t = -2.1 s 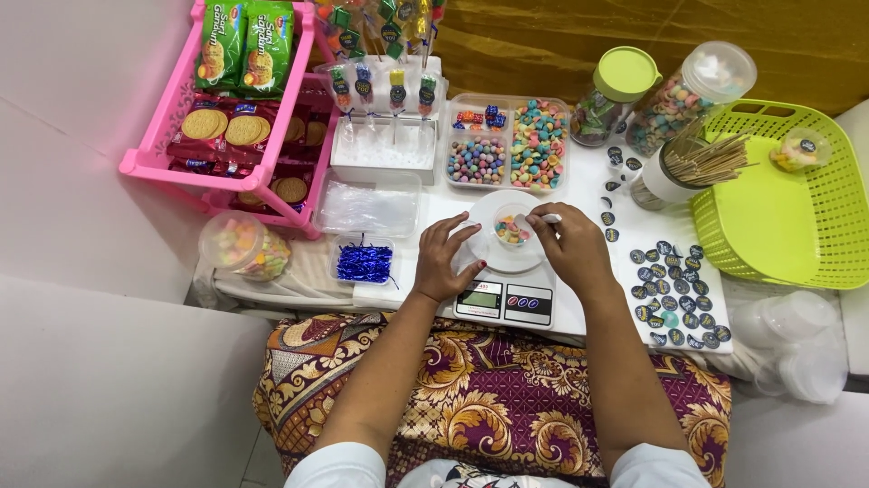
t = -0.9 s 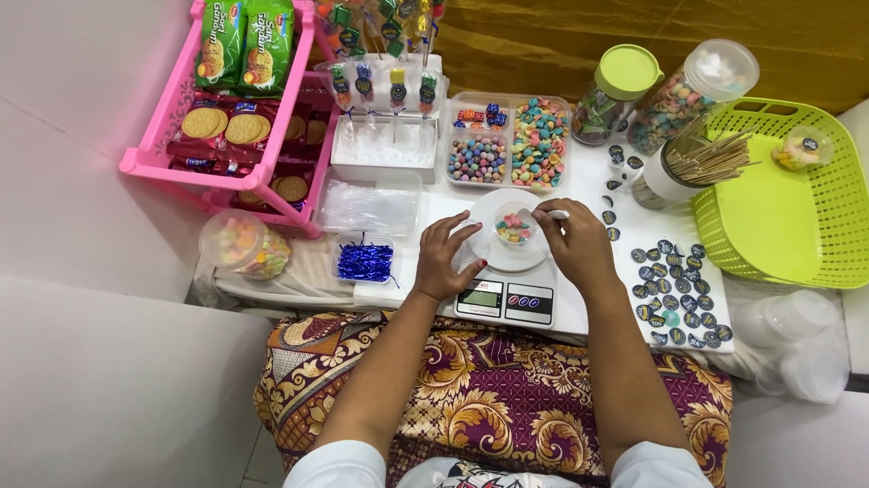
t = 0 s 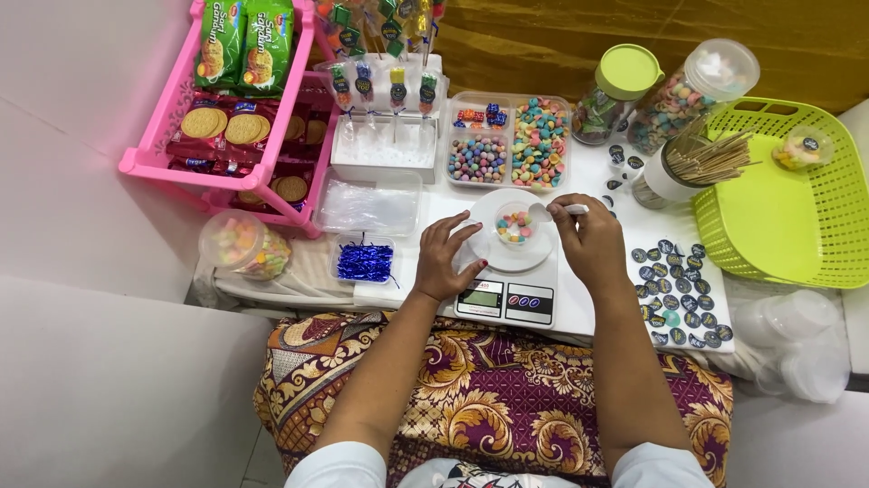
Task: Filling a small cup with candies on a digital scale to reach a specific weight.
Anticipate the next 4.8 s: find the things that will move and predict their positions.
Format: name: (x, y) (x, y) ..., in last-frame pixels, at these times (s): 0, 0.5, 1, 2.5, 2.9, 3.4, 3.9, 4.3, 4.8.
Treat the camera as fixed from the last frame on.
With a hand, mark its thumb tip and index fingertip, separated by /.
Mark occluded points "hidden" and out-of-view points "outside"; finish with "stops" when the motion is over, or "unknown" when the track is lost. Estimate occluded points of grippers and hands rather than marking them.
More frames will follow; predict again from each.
small white plastic spoon: (554, 211) (544, 214) (586, 189) (573, 178) (582, 182) (588, 182) (578, 182) (586, 178) (560, 217)
right hand: (553, 202)/(555, 208) (542, 207)/(543, 211) (590, 184)/(582, 183) (583, 176)/(572, 174) (592, 181)/(582, 175) (603, 183)/(593, 177) (592, 185)/(582, 177) (606, 180)/(595, 174) (575, 213)/(564, 213)

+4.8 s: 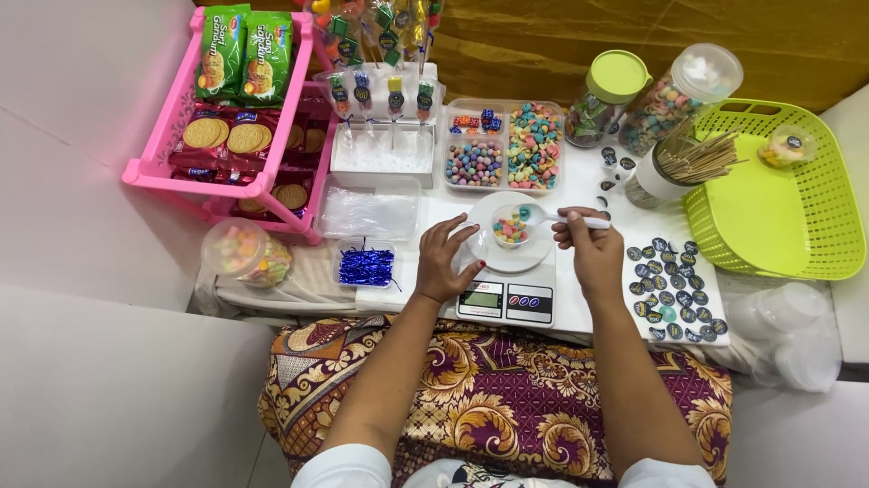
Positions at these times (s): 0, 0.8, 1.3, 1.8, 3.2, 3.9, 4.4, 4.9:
small white plastic spoon: (557, 218) (541, 232) (538, 233) (541, 234) (543, 230) (536, 235) (585, 195) (565, 175)
right hand: (571, 214)/(561, 213) (545, 233)/(540, 232) (541, 233)/(533, 232) (545, 229)/(535, 231) (541, 225)/(537, 231) (536, 231)/(533, 234) (601, 188)/(586, 193) (576, 171)/(566, 171)

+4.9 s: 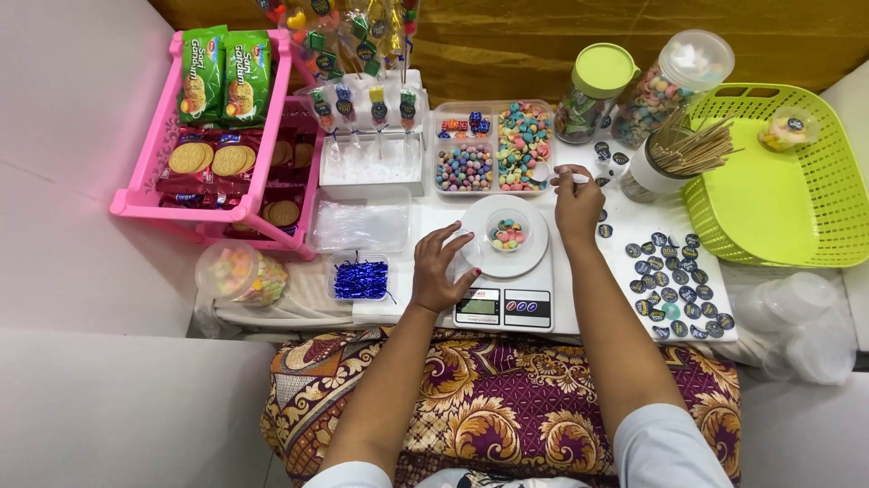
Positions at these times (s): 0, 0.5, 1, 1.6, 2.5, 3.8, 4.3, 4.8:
small white plastic spoon: (557, 175) (560, 179) (562, 181) (566, 184) (541, 229) (537, 237) stops
right hand: (567, 170)/(557, 170) (571, 174)/(562, 172) (577, 179)/(567, 176) (582, 179)/(570, 177) (551, 221)/(542, 224) (542, 232)/(534, 236) (527, 240)/(525, 241) (532, 234)/(526, 238)

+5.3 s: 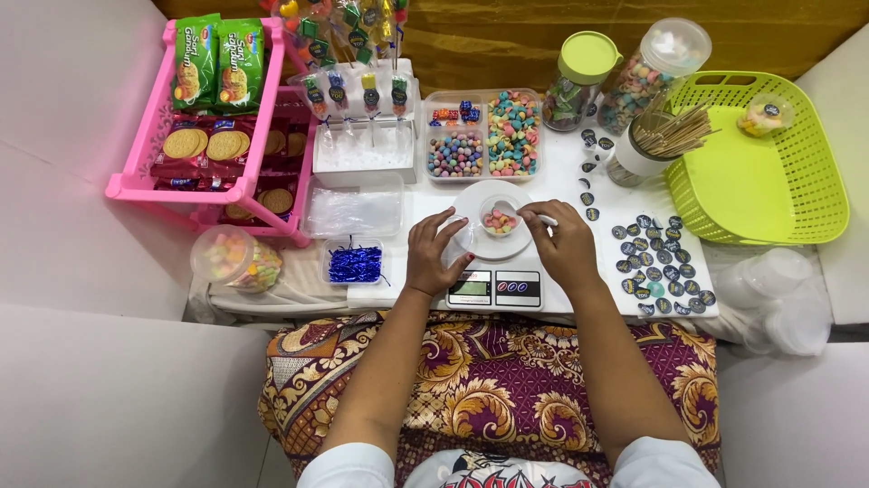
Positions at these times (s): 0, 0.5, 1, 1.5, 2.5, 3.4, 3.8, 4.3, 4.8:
small white plastic spoon: (523, 214) (517, 218) (528, 210) (520, 218) (544, 162) (558, 161) (544, 187) (520, 217) (527, 216)
right hand: (524, 209)/(521, 214) (519, 213)/(518, 219) (533, 205)/(525, 212) (524, 210)/(521, 218) (547, 157)/(546, 159) (582, 160)/(567, 157) (566, 176)/(549, 180) (517, 214)/(512, 213) (528, 208)/(525, 213)

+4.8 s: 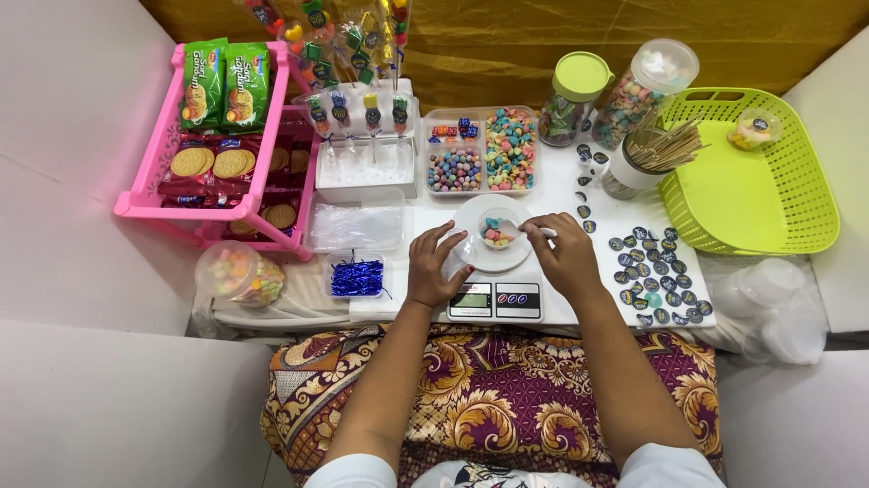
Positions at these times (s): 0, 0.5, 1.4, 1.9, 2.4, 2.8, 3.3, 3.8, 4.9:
small white plastic spoon: (525, 230) (516, 230) (522, 227) (527, 229) (559, 188) (542, 177) (549, 182) (549, 183) (523, 222)
right hand: (526, 223)/(524, 227) (514, 227)/(510, 228) (526, 224)/(520, 226) (527, 223)/(524, 227) (571, 181)/(560, 186) (551, 171)/(541, 174) (564, 179)/(551, 177) (570, 182)/(557, 179) (520, 213)/(522, 220)

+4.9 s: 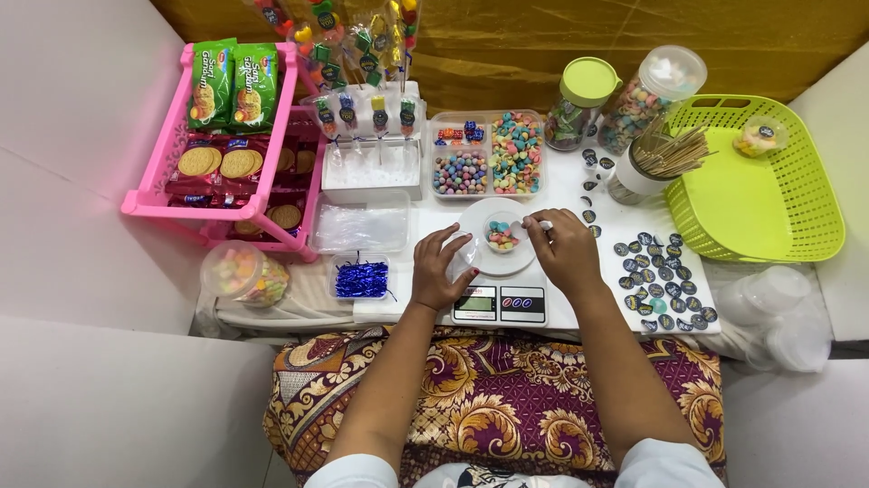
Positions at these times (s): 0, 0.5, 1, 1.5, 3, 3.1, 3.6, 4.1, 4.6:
small white plastic spoon: (530, 226) (528, 223) (523, 229) (528, 225) (566, 185) (559, 183) (549, 175) (552, 179) (554, 182)
right hand: (527, 217)/(528, 224) (526, 217)/(527, 221) (520, 221)/(521, 228) (527, 218)/(528, 224) (577, 180)/(568, 182) (563, 179)/(557, 180) (555, 170)/(549, 170) (567, 176)/(553, 175) (575, 180)/(562, 178)

